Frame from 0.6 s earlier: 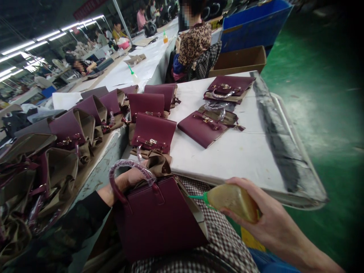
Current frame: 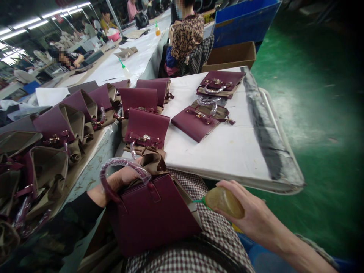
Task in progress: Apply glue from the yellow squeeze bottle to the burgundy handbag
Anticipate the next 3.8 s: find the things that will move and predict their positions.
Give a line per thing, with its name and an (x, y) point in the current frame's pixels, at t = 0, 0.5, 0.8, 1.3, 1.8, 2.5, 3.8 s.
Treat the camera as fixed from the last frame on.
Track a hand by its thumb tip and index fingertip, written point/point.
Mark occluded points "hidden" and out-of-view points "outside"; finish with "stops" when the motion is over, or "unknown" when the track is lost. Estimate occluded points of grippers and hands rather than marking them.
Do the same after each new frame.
yellow squeeze bottle with green nozzle: (223, 202) (225, 196) (257, 195) (234, 197) (239, 209) (244, 218) (244, 258)
burgundy handbag with olive lining: (152, 212) (154, 220) (158, 213) (168, 215) (169, 215) (165, 221) (163, 225)
left hand: (159, 172)/(161, 165) (158, 202)/(162, 189) (163, 219)/(158, 208) (169, 233)/(159, 227) (169, 233)/(161, 226) (164, 250)/(159, 245) (161, 247)/(154, 246)
right hand: (217, 205)/(217, 187) (219, 199)/(219, 186) (254, 192)/(248, 188) (228, 198)/(232, 184) (231, 208)/(234, 193) (237, 217)/(240, 202) (239, 243)/(231, 245)

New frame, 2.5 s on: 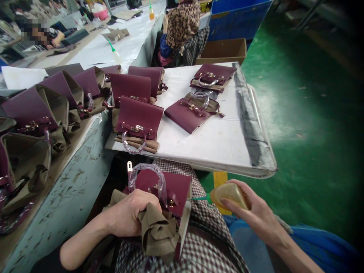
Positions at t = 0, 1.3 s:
yellow squeeze bottle with green nozzle: (229, 197) (229, 228)
right hand: (223, 197)/(226, 185) (225, 216)/(218, 219)

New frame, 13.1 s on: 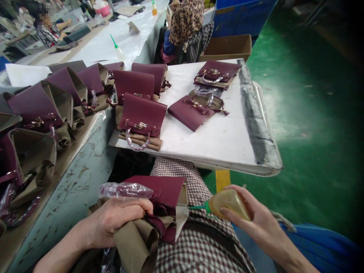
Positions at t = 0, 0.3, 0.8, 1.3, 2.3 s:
yellow squeeze bottle with green nozzle: (229, 205) (219, 203) (220, 200) (219, 202) (224, 207)
burgundy handbag with olive lining: (151, 206) (146, 206) stops
left hand: (141, 229)/(141, 229) (139, 234)/(140, 234) (136, 246)/(144, 248) (135, 241)/(145, 249) (133, 235)/(143, 241)
right hand: (222, 204)/(225, 190) (212, 202)/(215, 189) (214, 194)/(217, 195) (214, 195)/(214, 200) (217, 201)/(217, 199)

